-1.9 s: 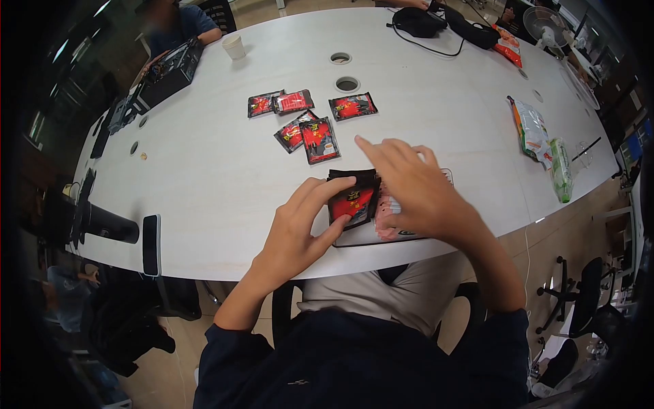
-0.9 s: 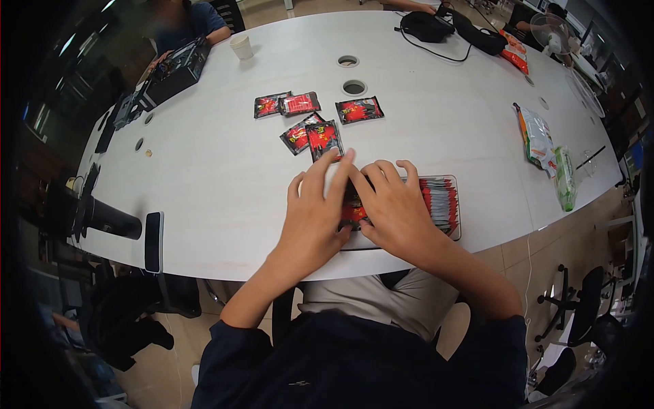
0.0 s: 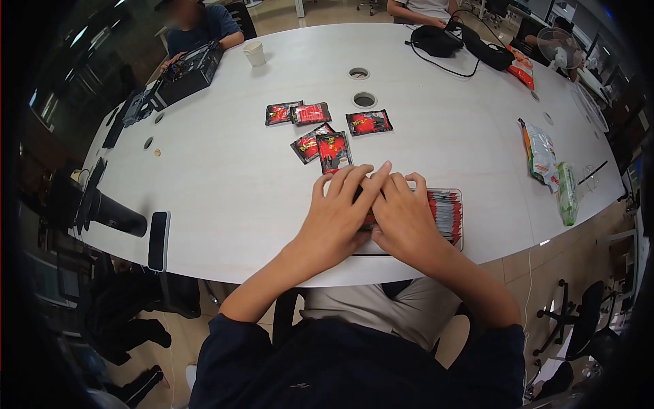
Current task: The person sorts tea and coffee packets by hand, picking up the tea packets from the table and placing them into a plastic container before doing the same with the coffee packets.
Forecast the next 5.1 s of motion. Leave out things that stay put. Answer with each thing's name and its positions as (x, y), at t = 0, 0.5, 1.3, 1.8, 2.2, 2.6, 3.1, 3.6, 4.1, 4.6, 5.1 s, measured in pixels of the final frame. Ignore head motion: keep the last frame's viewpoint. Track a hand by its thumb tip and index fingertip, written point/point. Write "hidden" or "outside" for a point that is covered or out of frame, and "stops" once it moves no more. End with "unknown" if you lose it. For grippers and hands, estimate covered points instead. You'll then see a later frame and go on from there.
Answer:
red and black coffee packet: (311, 113) (311, 113) (399, 129) (423, 135) (425, 137) (426, 138) (425, 140) (433, 141) (442, 190) (363, 225) (363, 225)
red and black coffee packet: (369, 123) (369, 123) (369, 123) (367, 124) (360, 96) (362, 199) (367, 222) (370, 235) (362, 234) hidden hidden
left hand: (365, 233)/(385, 167) (293, 137)/(292, 106) (386, 114)/(391, 96) (360, 126)/(354, 109) (353, 97)/(342, 72) (363, 200)/(363, 175) (373, 225)/(380, 213) (373, 231)/(387, 209) (356, 224)/(355, 209) (353, 212)/(349, 204) (348, 268)/(341, 247)
right hand: (380, 222)/(366, 183) (376, 224)/(360, 170) (422, 139)/(418, 125) (428, 141)/(428, 131) (430, 142)/(430, 132) (431, 142)/(431, 132) (430, 144)/(430, 133) (432, 145)/(435, 128) (454, 191)/(460, 161) (381, 242)/(384, 231) (382, 240)/(383, 233)

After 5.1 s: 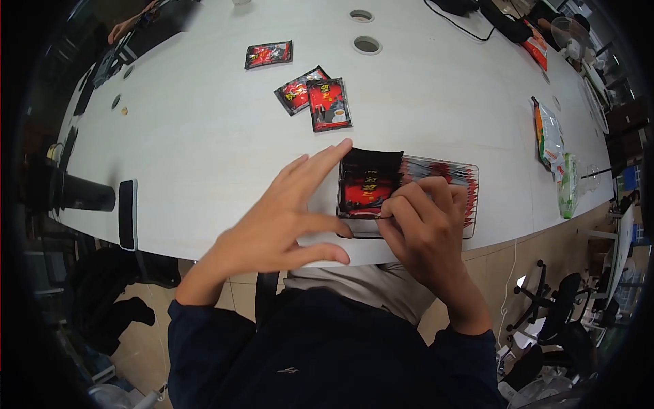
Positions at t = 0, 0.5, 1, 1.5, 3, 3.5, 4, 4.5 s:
red and black coffee packet: (329, 104) (329, 104) (329, 104) (329, 104) (415, 106) (415, 117) stops
red and black coffee packet: (297, 92) (297, 92) (297, 92) (297, 92) (373, 73) (396, 100) (407, 95) (409, 93)
red and black coffee packet: (269, 54) (269, 54) (269, 54) (269, 54) (269, 54) (269, 54) (272, 56) (283, 38)
left hand: (349, 260)/(339, 229) (381, 259)/(354, 208) (379, 255)/(353, 214) (363, 263)/(345, 217) (387, 69)/(374, 45) (390, 87)/(393, 83) (264, 66)/(260, 55) (276, 42)/(277, 25)
right hand: (387, 219)/(391, 213) (383, 217)/(390, 211) (384, 216)/(380, 177) (401, 227)/(417, 153) (420, 110)/(416, 102) (416, 119)/(409, 105) (421, 114)/(419, 94) (422, 113)/(420, 93)

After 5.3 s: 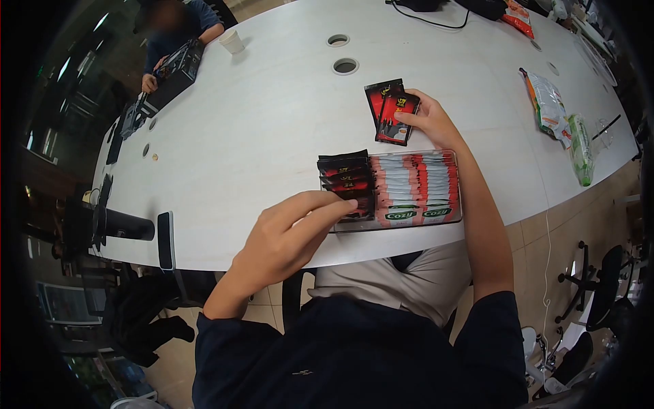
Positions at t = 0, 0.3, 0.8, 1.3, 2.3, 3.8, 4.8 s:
red and black coffee packet: (396, 118) (396, 118) (397, 119) (397, 119) (425, 166) (382, 215) (338, 230)
red and black coffee packet: (380, 100) (380, 99) (380, 101) (380, 102) (400, 145) (375, 214) (337, 226)
red and black coffee packet: (345, 201) (351, 207) (354, 213) (359, 208) (342, 218) (341, 214) hidden
left hand: (329, 221)/(349, 201) (343, 221)/(358, 205) (345, 223)/(355, 190) (346, 216)/(356, 195) (333, 219)/(348, 208) (341, 224)/(352, 203) (339, 225)/(338, 210)
right hand: (395, 115)/(394, 94) (394, 115)/(393, 95) (395, 115)/(394, 96) (395, 118)/(393, 98) (426, 170)/(432, 140) (408, 222)/(401, 204) (363, 238)/(352, 219)

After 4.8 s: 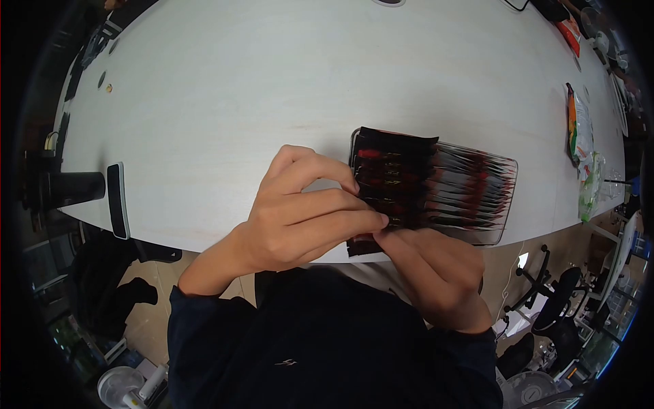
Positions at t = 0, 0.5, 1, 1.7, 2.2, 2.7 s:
red and black coffee packet: (368, 245) (376, 238) (372, 232) (370, 230) (379, 219) (379, 219)
red and black coffee packet: (368, 240) (378, 233) (375, 227) (373, 225) (380, 213) (380, 213)
left hand: (369, 236)/(373, 216) (359, 266)/(349, 236) (348, 249)/(346, 225) (346, 240)/(346, 222) (350, 233)/(352, 219) (349, 244)/(346, 218)
right hand: (397, 255)/(390, 233) (404, 255)/(405, 229) (403, 253)/(406, 233) (468, 236)/(478, 224) (462, 242)/(470, 229) (477, 295)/(494, 269)

